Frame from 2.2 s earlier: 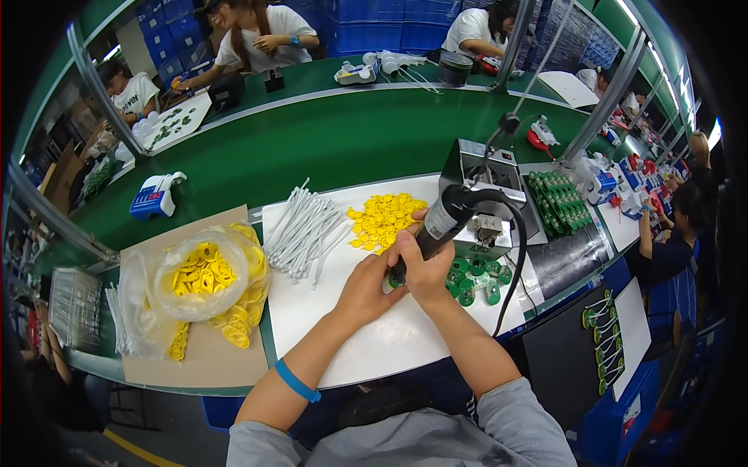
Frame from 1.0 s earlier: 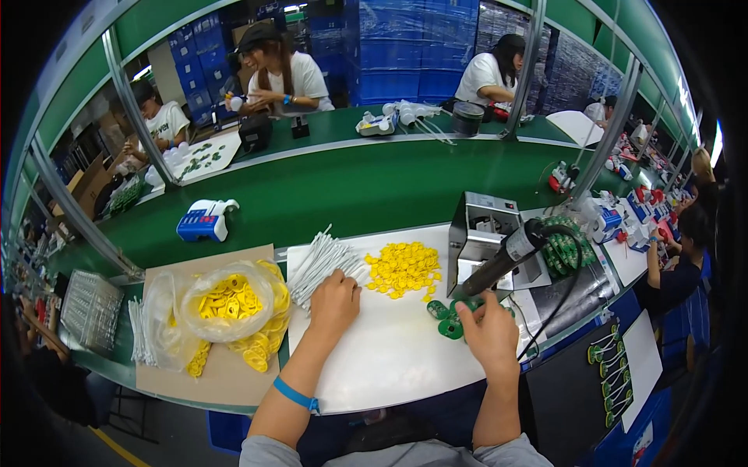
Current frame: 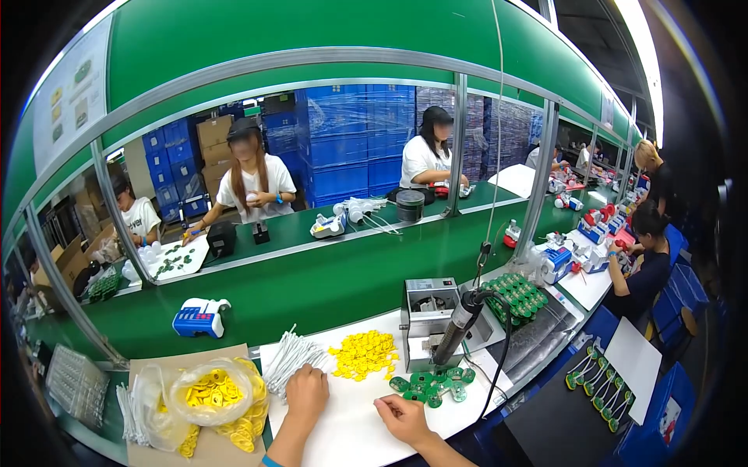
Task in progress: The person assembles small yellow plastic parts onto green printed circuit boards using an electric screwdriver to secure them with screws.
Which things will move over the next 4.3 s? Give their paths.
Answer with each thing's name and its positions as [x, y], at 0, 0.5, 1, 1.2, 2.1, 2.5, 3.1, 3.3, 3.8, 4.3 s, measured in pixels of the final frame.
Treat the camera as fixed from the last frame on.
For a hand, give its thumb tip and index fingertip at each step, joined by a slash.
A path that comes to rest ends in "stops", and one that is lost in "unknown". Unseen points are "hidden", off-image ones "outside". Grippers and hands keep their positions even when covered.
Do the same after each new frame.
green circuit board with yellow housing: hidden [360, 400] [357, 387] [358, 389] [363, 394] [362, 396] [357, 403] [343, 389] [371, 407] [575, 377]
thin white plastic rod: hidden [400, 405] [383, 391] [378, 397] [382, 400] [383, 404] [369, 412] [364, 403] [369, 395] [587, 364]
left hand: [325, 377]/[321, 377] [369, 397]/[373, 395] [354, 390]/[349, 369] [354, 392]/[351, 373] [353, 394]/[356, 375] [350, 396]/[356, 378] [336, 392]/[348, 387] [329, 381]/[336, 374] [361, 396]/[366, 382] [420, 410]/[427, 398]
right hand: [377, 403]/[378, 403] [392, 386]/[384, 384] [363, 385]/[363, 382] [357, 389]/[359, 387] [361, 391]/[363, 390] [359, 393]/[361, 391] [338, 408]/[350, 405] [338, 399]/[349, 395] [377, 405]/[383, 397] [581, 373]/[581, 373]

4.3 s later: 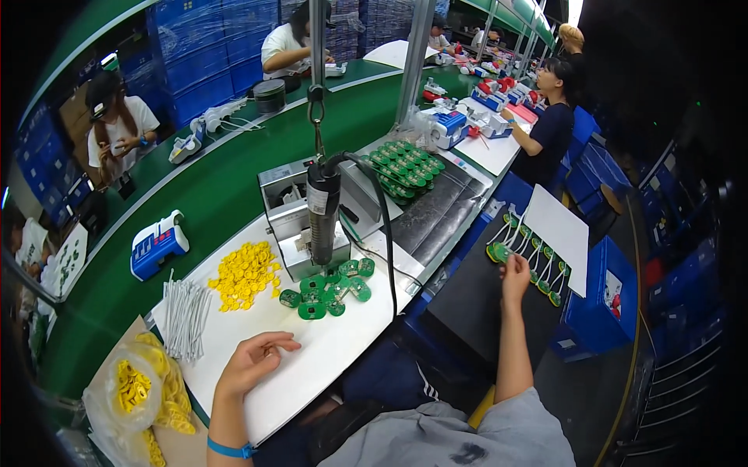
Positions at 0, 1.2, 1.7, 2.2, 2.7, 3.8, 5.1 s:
yellow oval plastic housing: hidden hidden [90, 383] [210, 340] [205, 344] [202, 343] [212, 345]
green oval circuit board: hidden [280, 296] [280, 296] [280, 296] [280, 296] [275, 299] [266, 327]
left hand: [281, 361]/[289, 335] [126, 399]/[122, 392] [93, 368]/[88, 357] [202, 338]/[199, 320] [217, 354]/[200, 317] [211, 352]/[194, 316] [220, 353]/[200, 316]
right hand: [511, 256]/[510, 254] [215, 345]/[209, 326] [234, 344]/[229, 339] [226, 337]/[223, 332] [217, 341]/[215, 337] [225, 324]/[221, 316] [222, 335]/[217, 330]

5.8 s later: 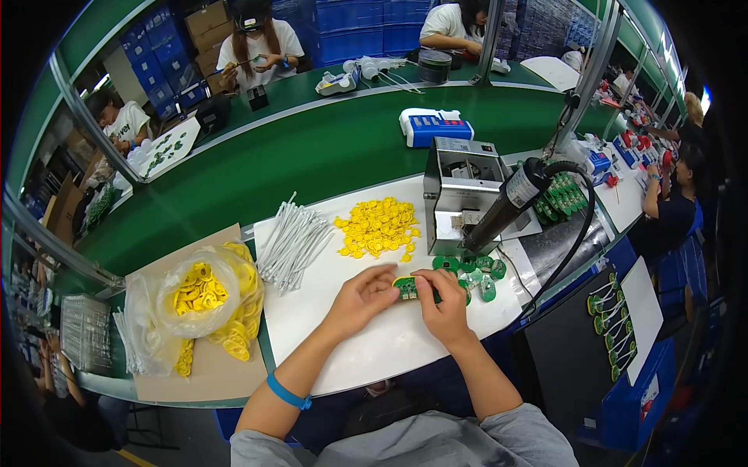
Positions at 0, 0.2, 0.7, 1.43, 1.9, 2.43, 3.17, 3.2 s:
black electric screwdriver: [513, 201] [513, 201] [513, 201] [513, 201] [509, 201] [524, 186] [462, 222] [460, 223]
left hand: [398, 298]/[392, 263] [395, 291]/[399, 286] [394, 290]/[399, 285] [410, 300]/[410, 271] [407, 284]/[405, 266] [411, 279]/[408, 261] [401, 281]/[397, 264] [400, 281]/[396, 264]
right hand: [419, 280]/[417, 276] [420, 279]/[418, 275] [419, 278]/[416, 277] [414, 280]/[413, 277] [507, 209]/[526, 182] [501, 172]/[507, 162] [436, 217]/[434, 192] [430, 220]/[429, 195]

